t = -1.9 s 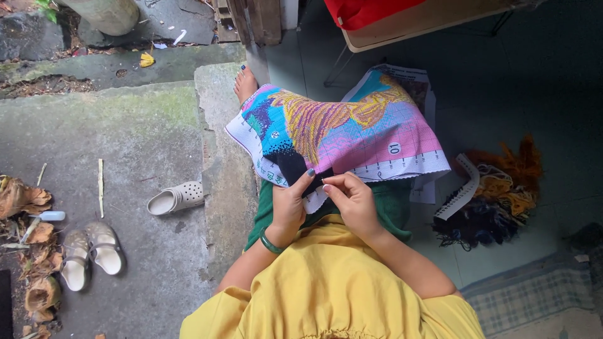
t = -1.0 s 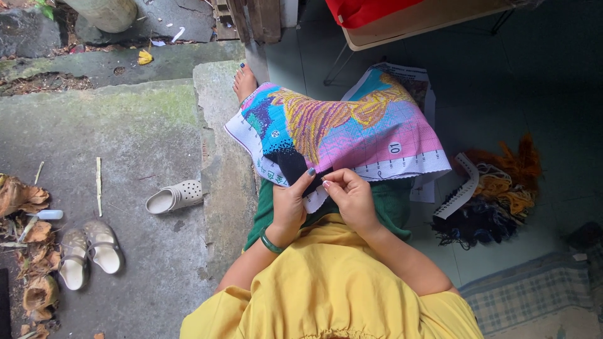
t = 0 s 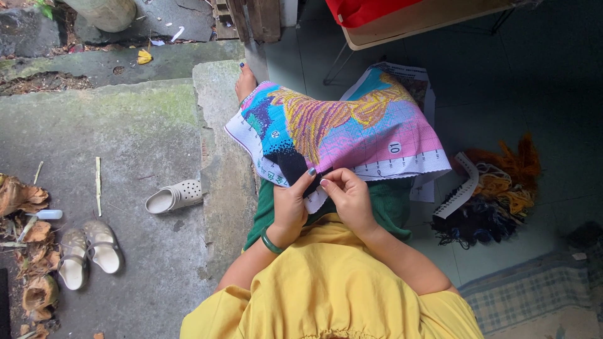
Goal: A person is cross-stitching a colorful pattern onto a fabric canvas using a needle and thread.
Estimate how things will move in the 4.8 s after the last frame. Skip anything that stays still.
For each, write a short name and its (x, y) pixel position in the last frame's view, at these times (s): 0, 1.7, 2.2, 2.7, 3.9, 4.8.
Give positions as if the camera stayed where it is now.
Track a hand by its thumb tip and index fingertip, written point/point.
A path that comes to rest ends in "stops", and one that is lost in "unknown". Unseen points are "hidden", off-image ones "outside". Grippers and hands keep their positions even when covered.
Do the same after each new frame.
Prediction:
right hand: (323, 181)/(321, 180) (588, 163)/(585, 158) (324, 190)/(321, 182) (323, 182)/(320, 176) (318, 177)/(317, 180) (314, 177)/(317, 176)

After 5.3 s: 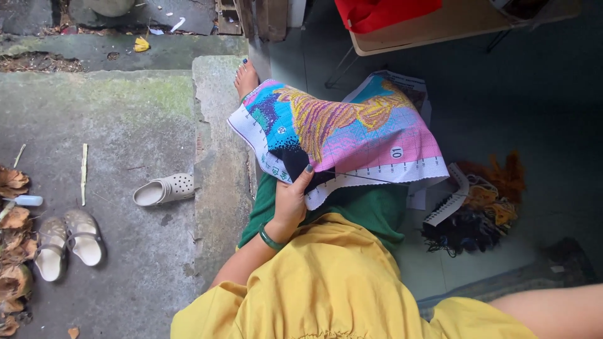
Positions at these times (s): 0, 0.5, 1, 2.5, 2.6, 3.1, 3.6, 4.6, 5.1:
left hand: (313, 164)/(304, 153) (314, 164)/(305, 154) (321, 169)/(307, 154) (322, 173)/(313, 158) (323, 174)/(313, 159) (321, 169)/(309, 156) (319, 169)/(307, 157) (307, 170)/(306, 156) (305, 161)/(302, 157)

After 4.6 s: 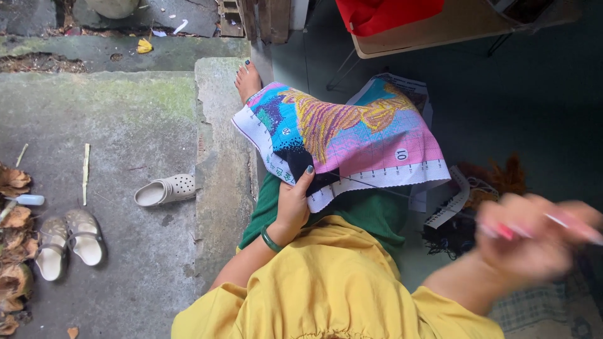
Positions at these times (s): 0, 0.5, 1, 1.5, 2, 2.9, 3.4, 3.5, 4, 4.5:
left hand: (309, 173)/(307, 159) (306, 165)/(304, 160) (312, 166)/(305, 158) (316, 170)/(306, 162) stops

